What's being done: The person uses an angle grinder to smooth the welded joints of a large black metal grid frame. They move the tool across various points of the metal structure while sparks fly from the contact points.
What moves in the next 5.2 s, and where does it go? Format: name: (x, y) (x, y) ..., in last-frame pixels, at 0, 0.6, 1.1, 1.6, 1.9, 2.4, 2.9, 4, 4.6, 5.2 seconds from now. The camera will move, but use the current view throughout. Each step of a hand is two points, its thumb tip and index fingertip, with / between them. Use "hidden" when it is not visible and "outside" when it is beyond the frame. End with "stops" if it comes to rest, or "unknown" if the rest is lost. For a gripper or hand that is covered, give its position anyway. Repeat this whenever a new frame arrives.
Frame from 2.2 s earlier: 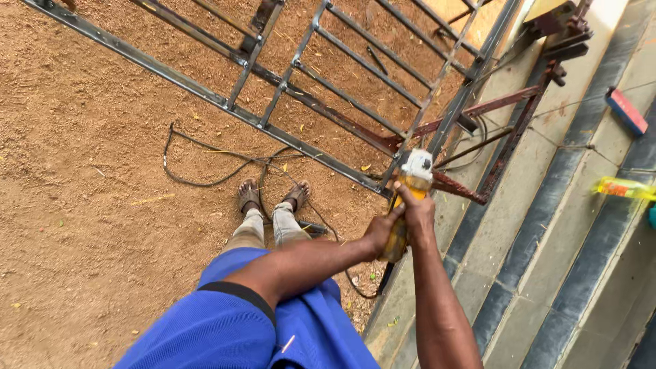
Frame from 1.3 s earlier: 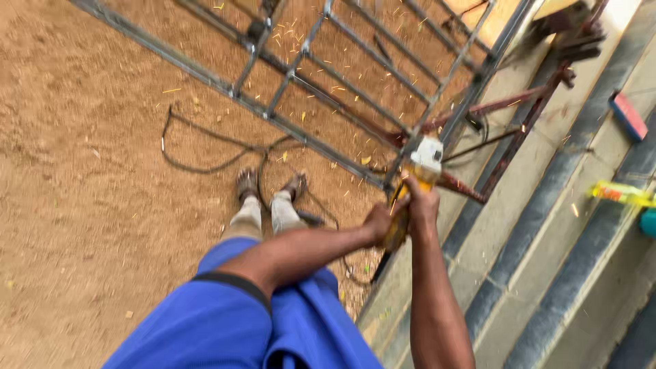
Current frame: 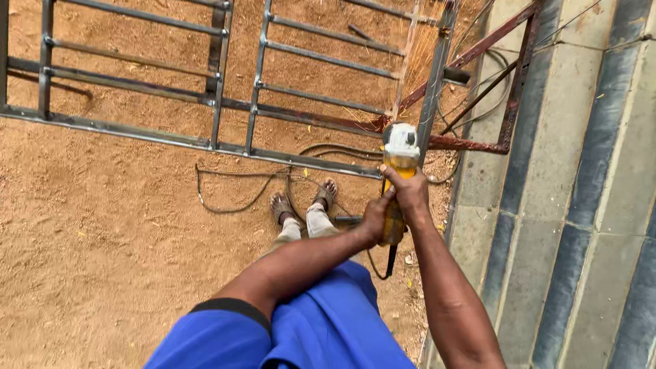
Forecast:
yellow angle grinder: (398, 179) (397, 178) (392, 183) (390, 186) (393, 188) (393, 189) (395, 184) (480, 170) (432, 188) (390, 204)
left hand: (390, 191)/(403, 210) (388, 192)/(401, 211) (385, 192)/(399, 211) (385, 196)/(398, 214) (388, 193)/(402, 211) (387, 193)/(405, 210) (390, 193)/(404, 210) (416, 213)/(419, 222) (443, 239)/(447, 254) (388, 209)/(398, 220)
right hand: (384, 175)/(392, 171) (384, 176)/(390, 181) (379, 175)/(388, 175) (378, 177)/(388, 178) (380, 176)/(389, 177) (378, 176)/(386, 173) (379, 173)/(386, 170) (391, 171)/(396, 170) (439, 206)/(439, 205) (380, 185)/(381, 184)

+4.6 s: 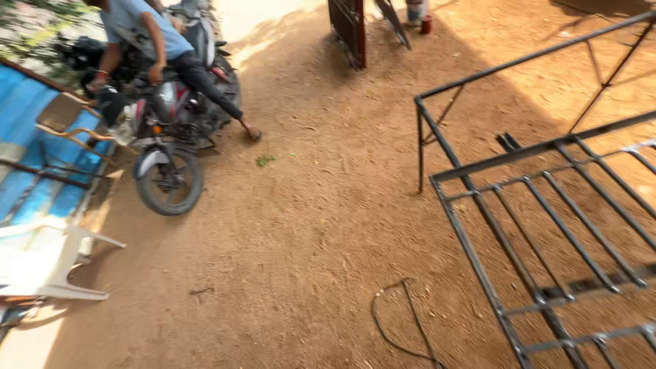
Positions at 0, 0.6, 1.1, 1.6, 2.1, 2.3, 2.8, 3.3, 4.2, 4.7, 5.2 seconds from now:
yellow angle grinder: (490, 278) (442, 274) (445, 246) (446, 245) (450, 241) (452, 242) (455, 240) (455, 234) (451, 237) (454, 246) (462, 260)
left hand: (483, 332)/(479, 350) (439, 278)/(441, 294) (440, 250)/(441, 273) (441, 252)/(444, 275) (446, 243)/(451, 264) (446, 245)/(452, 266) (447, 247)/(451, 270) (447, 238)/(451, 264) (445, 241)/(451, 265) (446, 251)/(453, 278) (456, 267)/(460, 288)
right hand: (485, 299)/(482, 298) (443, 253)/(440, 252) (441, 228)/(442, 228) (440, 228)/(442, 230) (445, 221)/(451, 219) (447, 223)/(452, 223) (448, 225)/(453, 222) (447, 218)/(454, 220) (443, 221)/(448, 221) (446, 229)/(451, 228) (456, 243)/(463, 239)

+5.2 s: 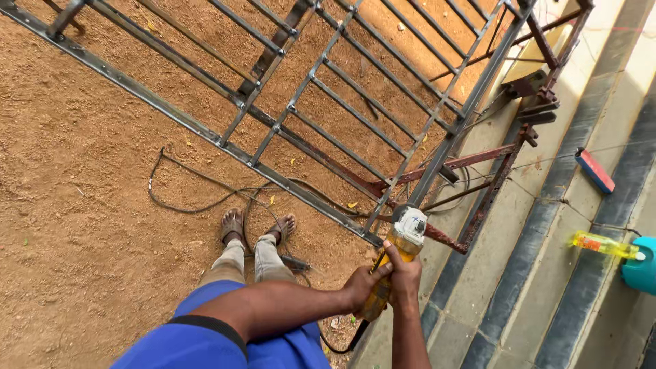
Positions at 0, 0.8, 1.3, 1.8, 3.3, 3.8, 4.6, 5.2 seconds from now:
yellow angle grinder: (395, 257) (413, 217) (410, 212) (410, 212) (405, 215) (406, 214) (402, 210) (400, 220)
left hand: (389, 265)/(393, 283) (430, 259)/(428, 245) (430, 252)/(424, 230) (431, 249)/(428, 232) (412, 251)/(416, 239) (412, 248)/(415, 239) (409, 244)/(410, 235) (400, 256)/(402, 247)
right hand: (390, 242)/(396, 237) (397, 216)/(401, 206) (395, 212)/(401, 199) (393, 213)/(401, 198) (389, 204)/(398, 198) (392, 201)/(399, 195) (389, 201)/(398, 194) (389, 206)/(394, 202)

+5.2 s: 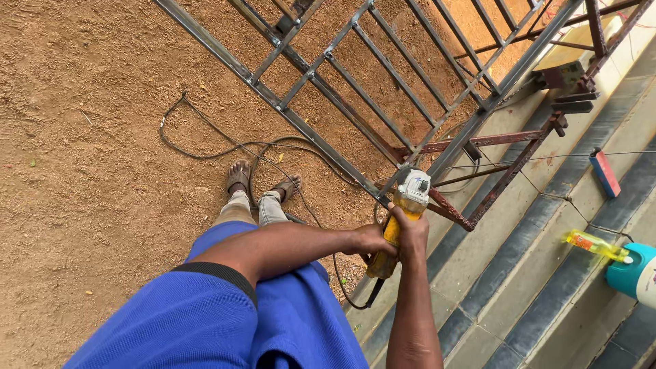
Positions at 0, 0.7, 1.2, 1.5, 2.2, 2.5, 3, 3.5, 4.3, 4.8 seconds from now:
yellow angle grinder: (402, 219) (404, 212) (403, 211) (406, 207) (405, 204) (406, 204) (408, 222) (397, 225) (417, 225) (361, 155)
left hand: (396, 256)/(399, 247) (402, 249)/(404, 241) (399, 249)/(400, 240) (401, 245)/(400, 239) (403, 241)/(405, 234) (403, 240)/(405, 233) (393, 256)/(391, 240) (154, 197)/(141, 195) (350, 257)/(357, 188) (314, 215)/(326, 149)
right hand: (393, 204)/(399, 200) (394, 198)/(400, 195) (392, 197)/(399, 194) (398, 193)/(405, 188) (395, 190)/(402, 188) (394, 191)/(401, 186) (408, 209)/(409, 205) (389, 210)/(395, 205) (448, 236)/(424, 199) (365, 171)/(360, 138)

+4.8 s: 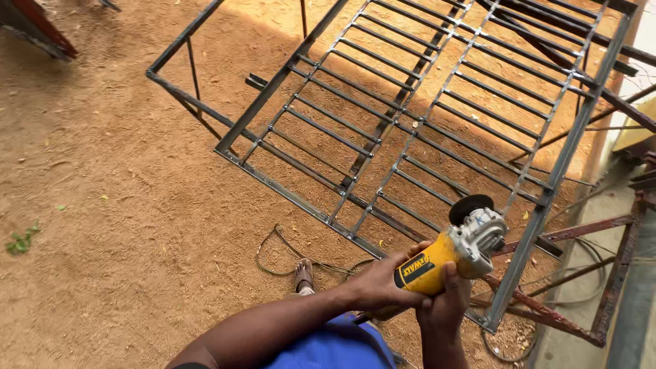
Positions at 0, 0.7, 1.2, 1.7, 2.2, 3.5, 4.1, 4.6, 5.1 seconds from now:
yellow angle grinder: (447, 256) (429, 190) (211, 130) (55, 214) (114, 83) (460, 161) (452, 161) stops
black grinder power cord: (361, 319) (345, 283) (293, 311) (354, 320) (338, 291) (433, 212) stops
left hand: (423, 307)/(419, 258) (361, 250)/(399, 215) (210, 166)/(247, 166) (13, 194)/(76, 182) (99, 113)/(150, 121) (462, 156)/(465, 177) (451, 159)/(457, 177) (451, 156)/(458, 174) (452, 164)/(459, 179)
right hand: (453, 266)/(442, 245) (392, 267)/(390, 253) (344, 347)/(350, 335) outside outside (458, 149)/(456, 156) (447, 149)/(449, 155) stops

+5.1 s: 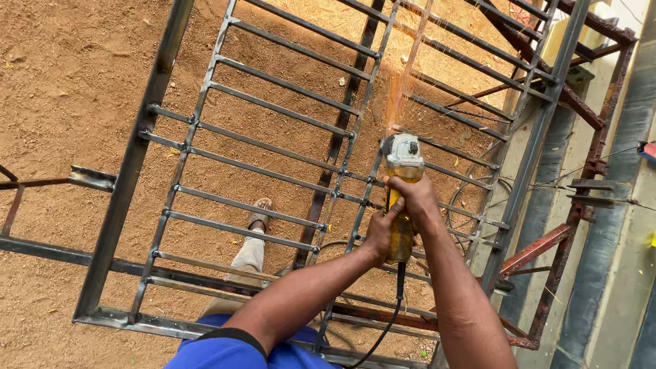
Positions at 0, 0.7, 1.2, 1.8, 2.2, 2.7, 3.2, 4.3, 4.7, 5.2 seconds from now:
left hand: (399, 204)/(409, 216) (401, 201)/(412, 212) (402, 200)/(412, 211) (400, 199)/(416, 213) (400, 196)/(416, 208) (404, 199)/(419, 211) (409, 198)/(421, 210) (409, 207)/(423, 215) (407, 200)/(426, 206) (407, 200)/(426, 207)

